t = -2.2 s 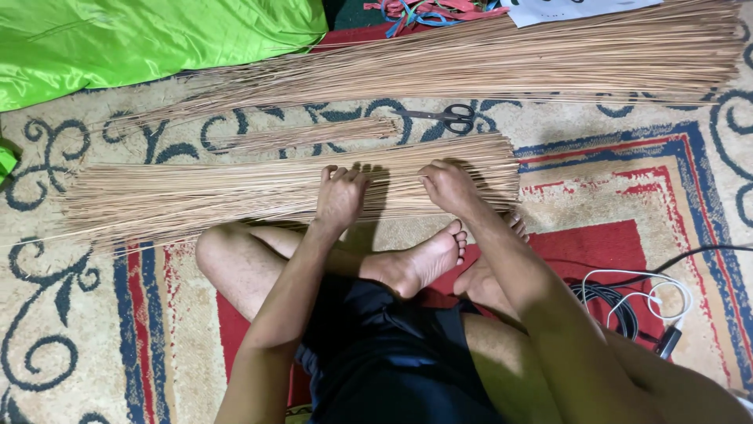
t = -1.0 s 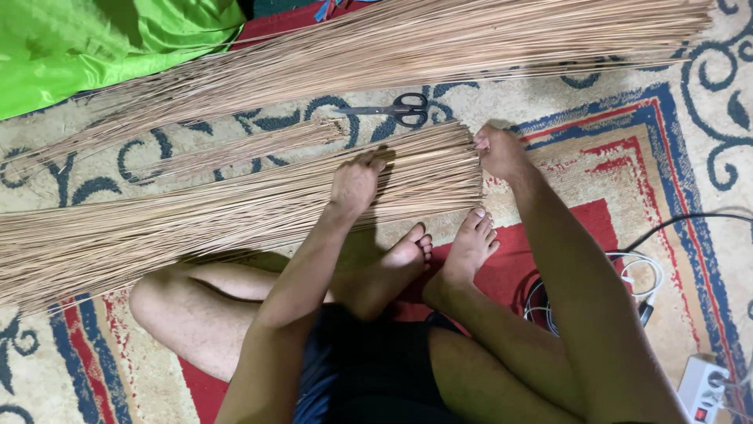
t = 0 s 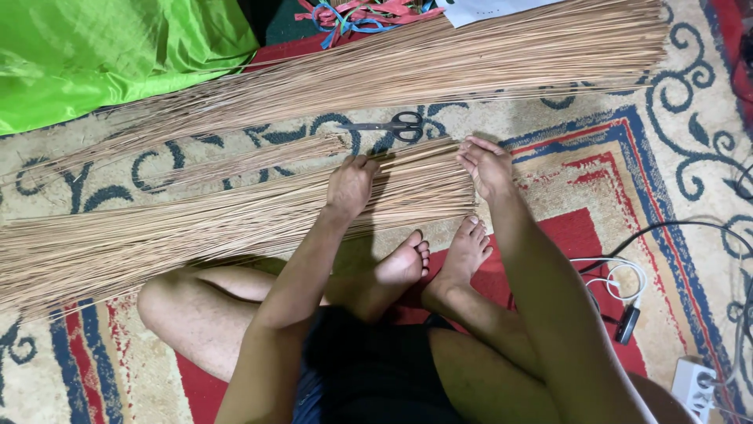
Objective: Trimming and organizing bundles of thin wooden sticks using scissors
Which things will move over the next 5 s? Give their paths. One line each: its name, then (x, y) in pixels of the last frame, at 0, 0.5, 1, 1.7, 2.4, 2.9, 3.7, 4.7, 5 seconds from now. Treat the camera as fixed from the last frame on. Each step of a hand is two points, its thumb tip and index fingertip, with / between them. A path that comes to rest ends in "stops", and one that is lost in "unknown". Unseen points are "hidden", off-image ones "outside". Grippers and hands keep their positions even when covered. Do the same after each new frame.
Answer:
few long thin sticks: (400, 159) (391, 160) (384, 167) (382, 171) (379, 171) (377, 175) (360, 189) (358, 198) (362, 193)
left hand: (374, 173)/(376, 171) (373, 175)/(369, 177) (363, 182)/(362, 185) (365, 181)/(365, 186) (363, 187)/(364, 191) (360, 183)/(362, 188) (326, 207)/(334, 206) (345, 207)/(352, 209) (322, 210)/(331, 210)
right hand: (465, 144)/(468, 137) (464, 142)/(469, 136) (453, 147)/(463, 141) (446, 148)/(460, 139) (449, 150)/(463, 140) (450, 151)/(471, 141) (403, 190)/(396, 190) (369, 206)/(362, 202) (394, 199)/(386, 193)

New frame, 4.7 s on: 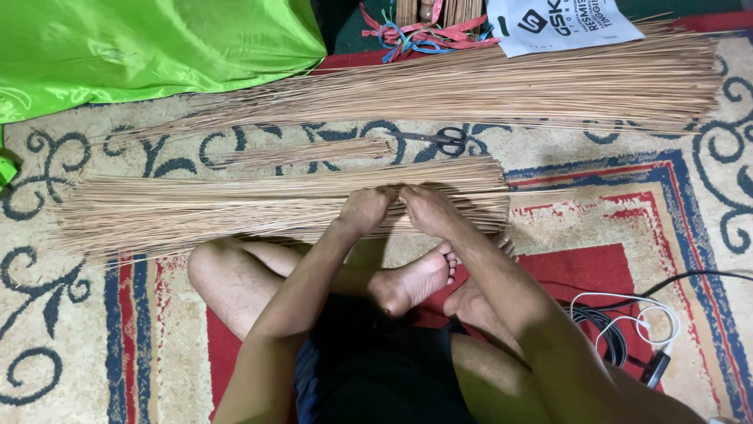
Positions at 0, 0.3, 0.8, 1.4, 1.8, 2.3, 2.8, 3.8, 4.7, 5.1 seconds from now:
few long thin sticks: (398, 196) (401, 191) (408, 188) (412, 189) (425, 200) (466, 188) (479, 189) (475, 201) (476, 191) (476, 174)
left hand: (384, 202)/(390, 206) (363, 201)/(371, 203) (367, 197)/(376, 196) (362, 200)/(368, 201) (379, 202)/(387, 202) (368, 198)/(371, 198) (373, 198)/(374, 199) (362, 203)/(365, 210) (379, 185)/(377, 170) (377, 168)/(382, 156)
right hand: (407, 203)/(401, 200) (431, 201)/(424, 195) (429, 199)/(420, 191) (435, 201)/(428, 194) (406, 206)/(400, 198) (426, 199)/(419, 195) (433, 196)/(423, 193) (400, 207)/(394, 206) (388, 182)/(384, 188) (392, 174)/(388, 177)

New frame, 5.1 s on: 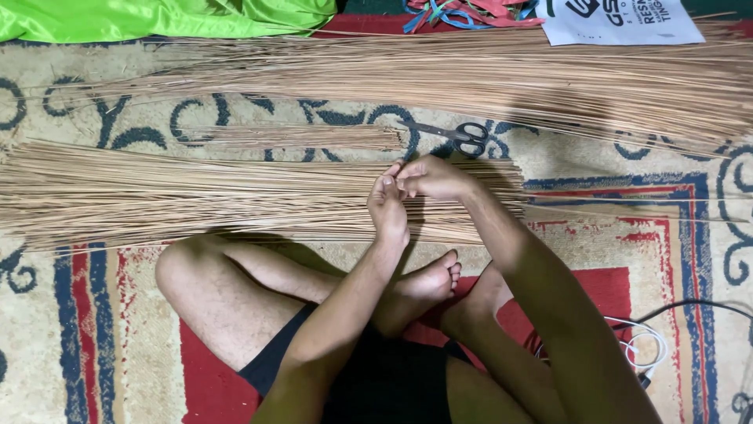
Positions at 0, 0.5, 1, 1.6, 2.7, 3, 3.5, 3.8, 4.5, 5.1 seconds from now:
black-handled scissors: (452, 134) (454, 135) (445, 130) (411, 143) (400, 150) (405, 149) (446, 126) (433, 124) (441, 127) (441, 127)
few long thin sticks: (500, 201) (469, 194) (466, 200) (464, 198) (459, 201) (460, 201) (464, 197) (468, 198) (492, 205) (422, 198)
left hand: (385, 178)/(393, 163) (373, 170)/(384, 159) (379, 163)/(388, 152) (380, 164)/(389, 154) (373, 169)/(385, 162) (374, 170)/(382, 159) (368, 168)/(377, 155) (360, 166)/(369, 153) (304, 175)/(253, 180) (328, 212)/(338, 201)
right hand: (402, 187)/(397, 188) (466, 150)/(470, 136) (455, 161)/(466, 130) (419, 160)/(438, 149) (408, 158)/(418, 138) (417, 154)/(424, 136) (462, 144)/(466, 131) (438, 136)/(438, 131) (411, 196)/(404, 192) (440, 208)/(437, 204)

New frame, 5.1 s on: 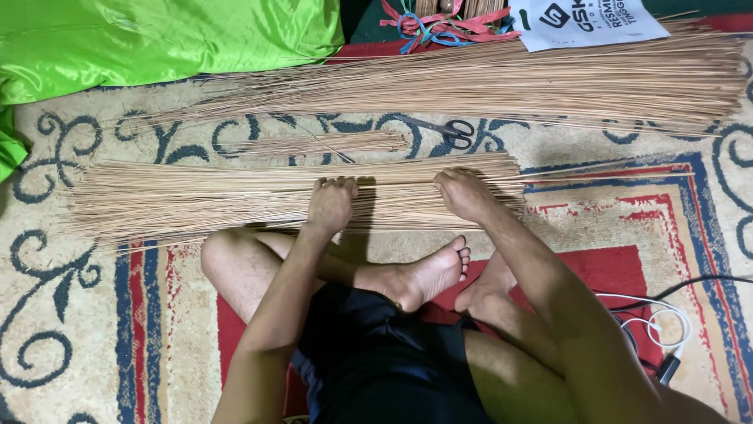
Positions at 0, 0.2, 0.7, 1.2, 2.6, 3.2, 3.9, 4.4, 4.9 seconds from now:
few long thin sticks: (424, 183) (412, 183) (393, 186) hidden hidden hidden hidden hidden hidden
left hand: (343, 201)/(352, 192) (369, 198)/(369, 190) (342, 199)/(349, 191) (388, 199)/(394, 193) (352, 200)/(350, 190) (335, 154)/(337, 155) (359, 131)/(357, 132) (356, 111)/(357, 107) (330, 146)/(326, 125)
right hand: (440, 189)/(437, 186) (431, 190)/(427, 189) (443, 188)/(441, 185) (408, 197)/(409, 195) (430, 192)/(428, 184) (401, 168)/(400, 161) (439, 142)/(434, 126) (420, 129)/(417, 122) (360, 149)/(361, 132)

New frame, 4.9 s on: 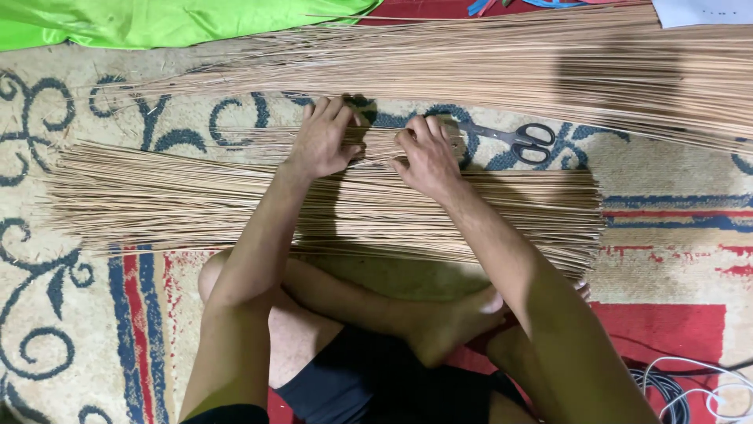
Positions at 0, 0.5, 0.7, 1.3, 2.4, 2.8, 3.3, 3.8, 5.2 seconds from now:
left hand: (357, 152)/(354, 126) (357, 164)/(353, 143) (356, 166)/(351, 156) (352, 172)/(348, 165) (328, 163)/(328, 126) (328, 158)/(331, 133) (364, 100)/(362, 85) (366, 81)/(369, 82) (380, 222)/(386, 217)
right hand: (396, 162)/(400, 143) (391, 163)/(394, 139) (401, 166)/(398, 138) (397, 162)/(397, 137) (389, 158)/(390, 130) (391, 159)/(389, 130) (396, 161)/(396, 125) (422, 157)/(420, 124) (462, 213)/(459, 206)

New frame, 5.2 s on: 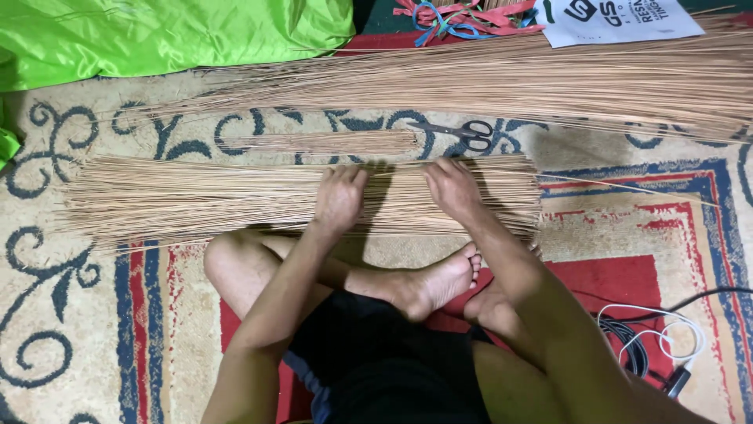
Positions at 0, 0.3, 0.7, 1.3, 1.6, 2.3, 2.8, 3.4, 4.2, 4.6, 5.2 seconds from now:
left hand: (361, 184)/(366, 180) (373, 190)/(378, 187) (369, 188)/(373, 186) (347, 185)/(350, 185) (391, 189)/(394, 189) (426, 161)/(431, 162) (431, 170)/(433, 171) (423, 170)/(427, 171) (429, 163)/(429, 168) stops
right hand: (425, 176)/(422, 172) (425, 185)/(423, 182) (422, 184)/(420, 180) (437, 187)/(436, 182) (417, 188)/(415, 185) (517, 152)/(512, 150) (534, 179)/(533, 176) (553, 172)/(549, 164) (557, 149)/(562, 142) (550, 147)/(562, 138) (546, 152)/(561, 143)

